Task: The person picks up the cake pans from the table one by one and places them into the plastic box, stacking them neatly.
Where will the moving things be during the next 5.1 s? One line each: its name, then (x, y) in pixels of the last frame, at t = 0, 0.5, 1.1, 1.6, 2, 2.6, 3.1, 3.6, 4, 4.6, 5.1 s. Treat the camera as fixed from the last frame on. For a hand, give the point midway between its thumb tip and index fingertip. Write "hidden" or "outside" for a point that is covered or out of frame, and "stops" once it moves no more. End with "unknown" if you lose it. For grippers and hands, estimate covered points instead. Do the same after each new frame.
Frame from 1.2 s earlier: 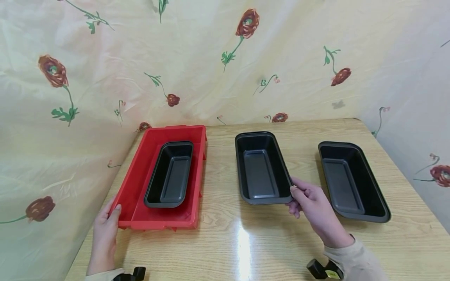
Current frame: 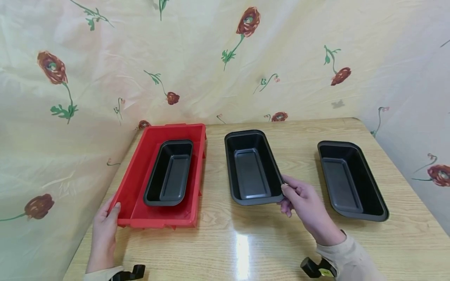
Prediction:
black loaf cake pan: (252, 168) (248, 167) (242, 167) (238, 166) (234, 167) (229, 167) (226, 168) (223, 169) (220, 169) (217, 168) (213, 166)
right hand: (286, 180) (281, 179) (275, 179) (270, 178) (266, 177) (261, 177) (258, 178) (254, 179) (252, 178) (250, 176) (246, 175)

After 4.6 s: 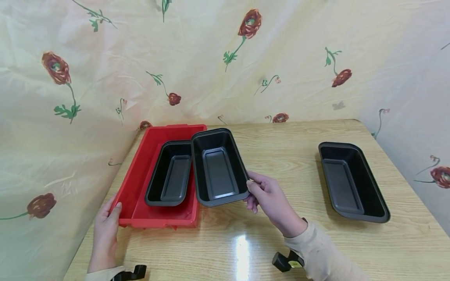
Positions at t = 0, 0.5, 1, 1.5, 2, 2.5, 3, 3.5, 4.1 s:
black loaf cake pan: (219, 168) (214, 166) (210, 166) (205, 167) (200, 167) (196, 168) (192, 168) (188, 168) (181, 168)
right hand: (251, 177) (247, 176) (240, 175) (236, 176) (232, 176) (228, 176) (223, 176) (216, 176) (210, 177)

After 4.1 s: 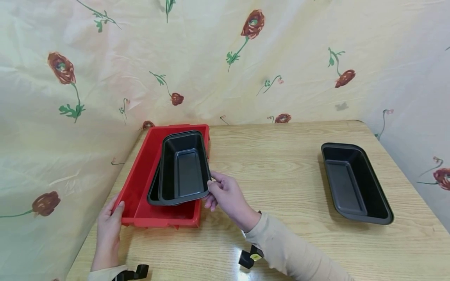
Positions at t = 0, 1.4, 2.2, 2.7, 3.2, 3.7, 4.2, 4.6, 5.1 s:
black loaf cake pan: (184, 168) (173, 169) (172, 170) (172, 169) (172, 168) (173, 170) stops
right hand: (213, 176) (198, 176) (196, 175) (193, 174) (192, 174) (194, 179) (191, 188) (195, 191) (212, 195)

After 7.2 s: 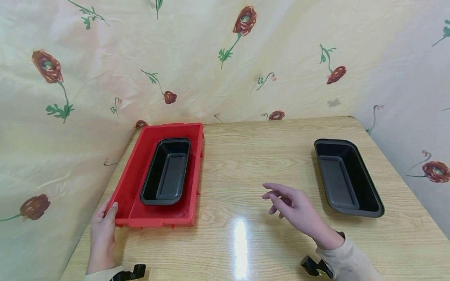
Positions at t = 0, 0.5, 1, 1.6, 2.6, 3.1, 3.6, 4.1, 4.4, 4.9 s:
right hand: (274, 191) (288, 191) (303, 191) (321, 188) (357, 188) (375, 190) (393, 192) (400, 194) (399, 197) (385, 196)

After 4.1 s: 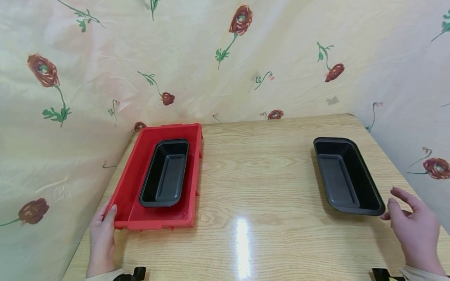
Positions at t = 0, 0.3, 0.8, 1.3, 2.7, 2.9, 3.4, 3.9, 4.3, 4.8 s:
black loaf cake pan: (347, 176) (347, 176) (346, 175) (346, 175) (339, 174) (337, 174) (334, 173) (330, 171) (326, 170) (321, 168)
right hand: (400, 192) (400, 195) (385, 194) (386, 198) (371, 199) (370, 197) (367, 195) (363, 193) (360, 192) (355, 189)

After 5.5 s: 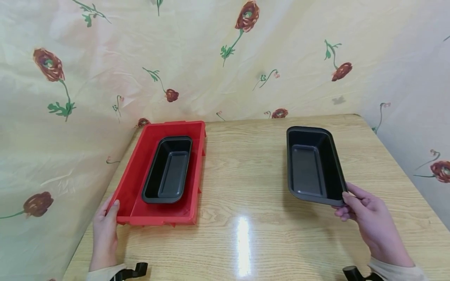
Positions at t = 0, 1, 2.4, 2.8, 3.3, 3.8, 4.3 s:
black loaf cake pan: (316, 165) (304, 162) (283, 156) (277, 154) (269, 154) (259, 152) (248, 151)
right hand: (348, 185) (336, 182) (317, 175) (310, 173) (302, 171) (291, 169) (280, 167)

